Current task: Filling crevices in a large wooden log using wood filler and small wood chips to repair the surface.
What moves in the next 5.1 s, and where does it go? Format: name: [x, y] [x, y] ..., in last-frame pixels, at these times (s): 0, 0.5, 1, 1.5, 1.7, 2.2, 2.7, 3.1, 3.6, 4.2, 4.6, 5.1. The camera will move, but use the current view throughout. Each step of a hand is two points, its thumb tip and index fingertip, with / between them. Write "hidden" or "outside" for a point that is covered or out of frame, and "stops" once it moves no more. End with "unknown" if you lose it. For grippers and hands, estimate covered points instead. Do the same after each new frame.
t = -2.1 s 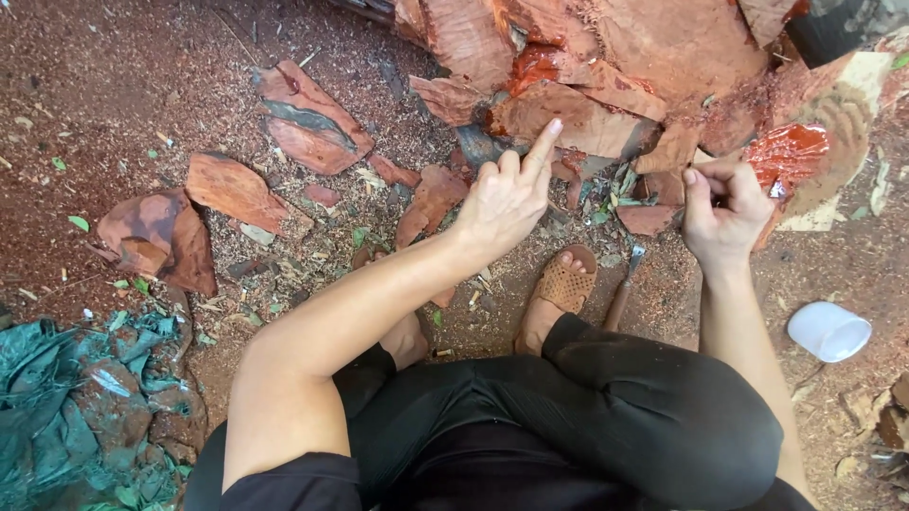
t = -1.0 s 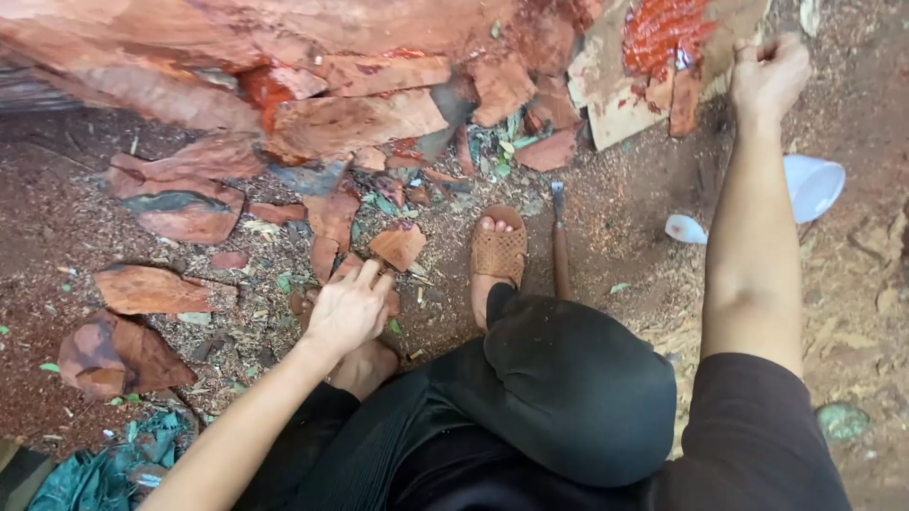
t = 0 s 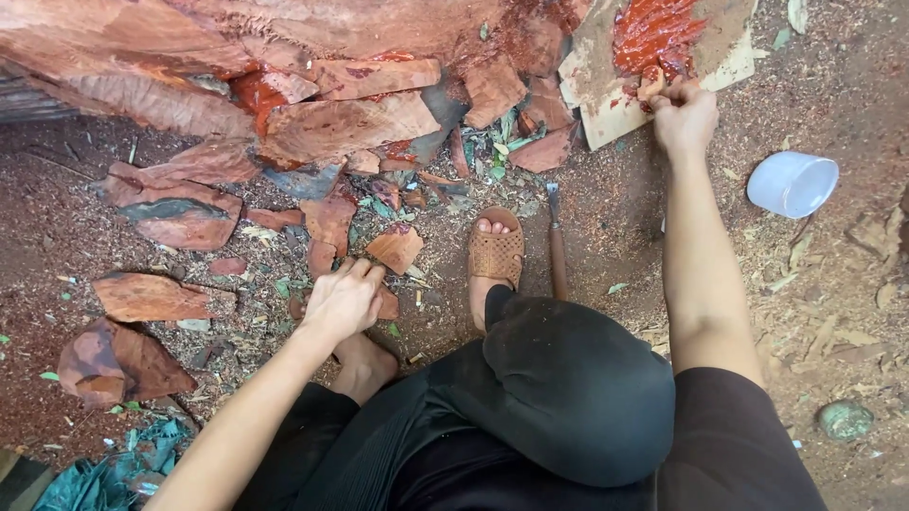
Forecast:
small reddish wood chip: [650, 85] [663, 82] [616, 121] [440, 155] [436, 150] [463, 141] [426, 151] [441, 157] [464, 143] [415, 126] [335, 80] [454, 71]
flat wooden filler stick: [688, 99] [684, 108] [680, 118] stops
left hand: [372, 294]/[372, 272] [375, 292]/[373, 272] [342, 292]/[340, 280] [373, 281]/[381, 242] [365, 302]/[369, 263] [369, 174]/[366, 119] [372, 174]/[369, 115] [363, 176]/[362, 116] [376, 172]/[372, 119] [380, 174]/[365, 117] [380, 173]/[366, 112] [371, 180]/[355, 120]
right hand: [659, 101]/[665, 96] [672, 96]/[677, 92] [629, 136]/[640, 142] [471, 163]/[480, 159] [465, 141]/[482, 153] [489, 145]/[502, 161] [452, 154]/[462, 172] [468, 160]/[477, 172] [486, 149]/[501, 165] [455, 123]/[462, 127] [372, 61]/[375, 77] [497, 58]/[515, 78]

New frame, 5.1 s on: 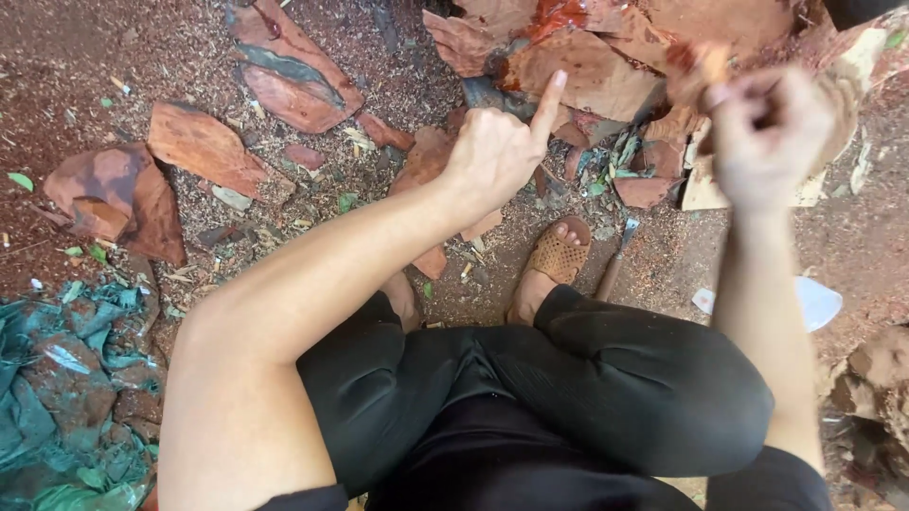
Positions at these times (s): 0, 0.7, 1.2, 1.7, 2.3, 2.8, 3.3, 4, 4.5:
small reddish wood chip: [696, 70] [664, 103] [717, 122] [713, 56] outside [680, 32] [695, 41] [716, 52] outside
left hand: [517, 131]/[551, 66] [516, 137]/[552, 63] [603, 111]/[661, 44] [587, 110]/[635, 40] [597, 107]/[636, 38] [600, 105]/[639, 40] [606, 107]/[640, 33] [597, 106]/[639, 37] [599, 112]/[635, 37]
right hand: [717, 80]/[730, 104] [661, 124]/[663, 155] [727, 139]/[728, 150] [747, 48]/[763, 77] outside [745, 18]/[732, 16] unknown

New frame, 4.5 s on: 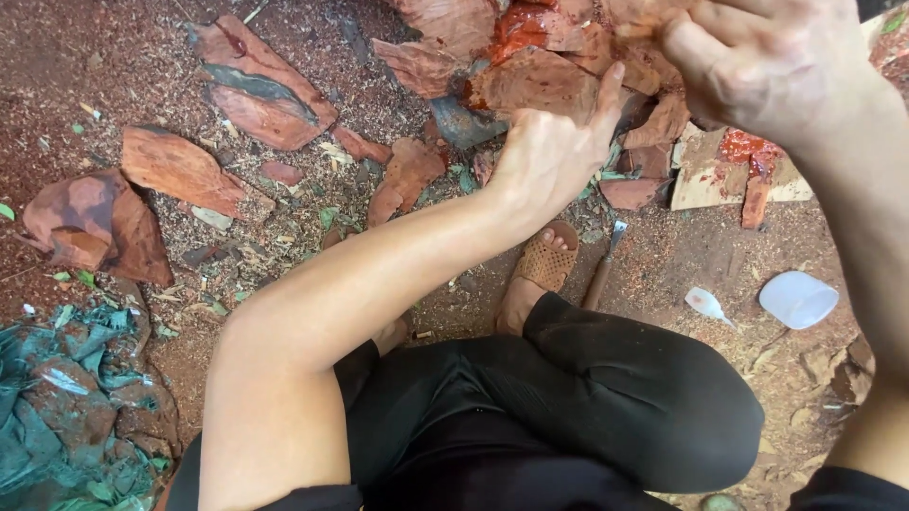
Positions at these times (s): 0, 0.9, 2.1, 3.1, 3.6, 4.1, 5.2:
small reddish wood chip: [639, 21] [650, 33] [678, 76] [685, 91] [763, 121] [729, 194] [733, 181]
left hand: [575, 129]/[604, 56] [567, 136]/[598, 62] [557, 134]/[595, 59] [562, 103]/[603, 71] [562, 100]/[607, 67] [556, 107]/[606, 69] [583, 86]/[648, 46]
right hand: [681, 14]/[693, 44] [671, 37]/[679, 42] [700, 72]/[705, 99] [715, 90]/[715, 111] [772, 135]/[781, 135] [745, 211]/[740, 214] [846, 157]/[854, 149]

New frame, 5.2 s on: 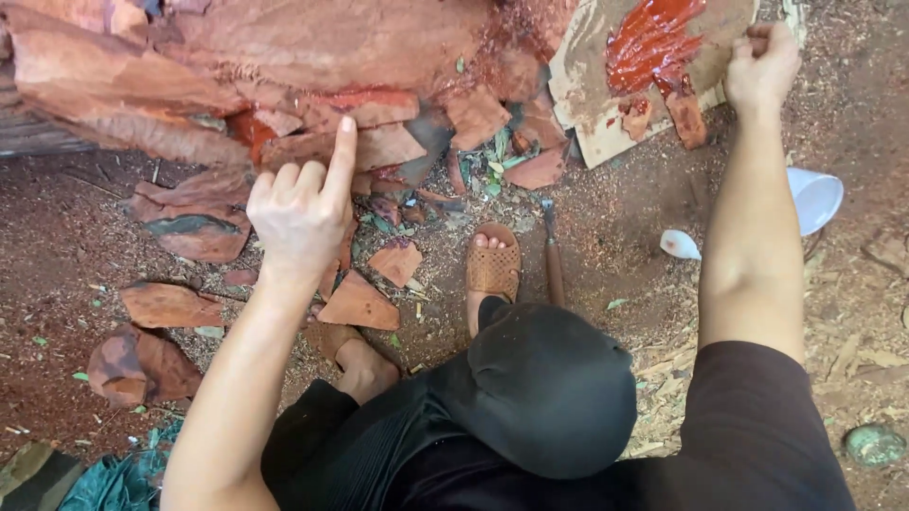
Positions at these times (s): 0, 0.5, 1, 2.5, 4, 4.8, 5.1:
left hand: [322, 165]/[343, 115] [336, 160]/[353, 119] [325, 178]/[347, 139] [377, 193]/[363, 161] [434, 271]/[423, 235] [321, 308]/[331, 287] [227, 341]/[211, 337]
right hand: [747, 45]/[751, 33] outside unknown

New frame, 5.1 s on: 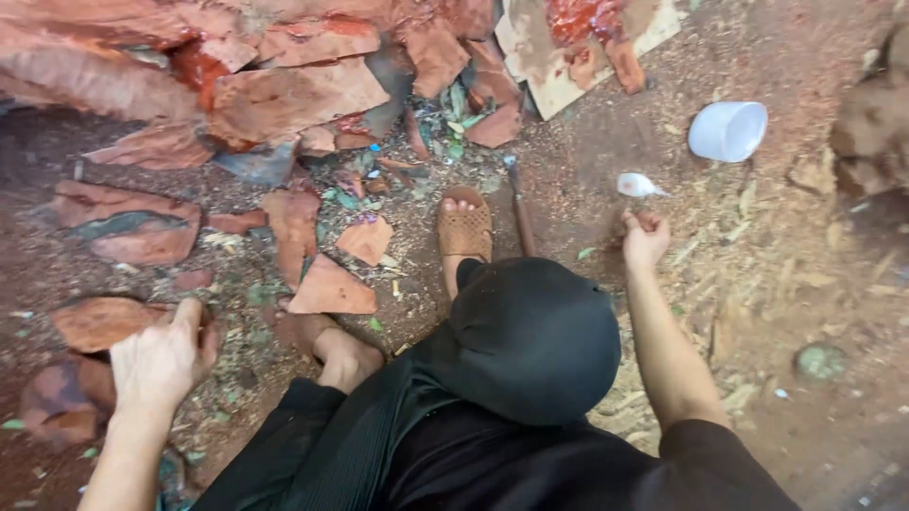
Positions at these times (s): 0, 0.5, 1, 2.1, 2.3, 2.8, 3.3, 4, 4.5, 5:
small white glue bottle: [638, 186] [611, 152] [366, 78] [358, 123] [357, 120] [358, 120] [585, 137] [673, 181] [672, 207] [672, 207]
left hand: [209, 324]/[190, 321] [245, 326]/[223, 327] [264, 322]/[250, 315] [265, 323]/[252, 315] [264, 324]/[252, 316] [267, 321]/[255, 312] [262, 323]/[245, 313] [222, 308]/[201, 299] [212, 311]/[211, 298] [334, 311]/[324, 293]
right hand: [627, 217]/[643, 216] [598, 160]/[615, 131] [386, 86]/[380, 47] [375, 123]/[380, 95] [375, 120]/[387, 100] [382, 118]/[388, 96] [592, 144]/[597, 106] [655, 179]/[672, 182] [632, 212]/[642, 212] [537, 226]/[552, 215]

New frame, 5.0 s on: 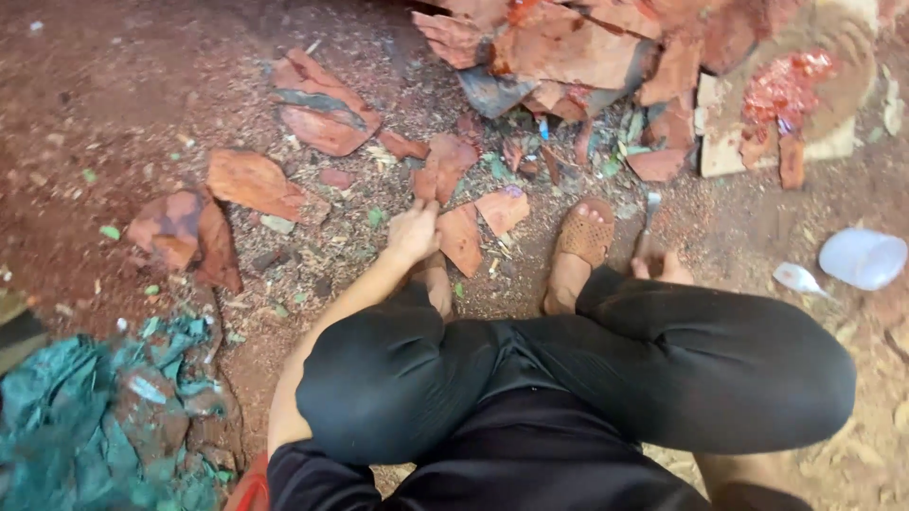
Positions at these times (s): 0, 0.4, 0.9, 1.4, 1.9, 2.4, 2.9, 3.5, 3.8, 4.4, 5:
small reddish wood chip: [756, 148] [756, 148] [735, 173] [711, 112] [532, 42] [541, 20] [546, 14] [519, 44] [507, 47] stops
left hand: [440, 236]/[436, 217] [437, 240]/[434, 224] [413, 233]/[409, 225] [423, 233]/[422, 230] [432, 231]/[432, 232] [433, 230]/[433, 231] [438, 230]/[439, 231] [437, 230]/[438, 231] [437, 231]/[438, 231] [439, 228]/[439, 228] [422, 227]/[422, 224]
right hand: [647, 251]/[663, 249] [712, 186]/[713, 188] [727, 179]/[733, 181] [739, 127]/[752, 113] [558, 35]/[567, 46] outside/[579, 12] outside/[585, 6] [527, 61]/[541, 73] [516, 68]/[528, 80] [516, 46]/[530, 57] [527, 60]/[535, 29]

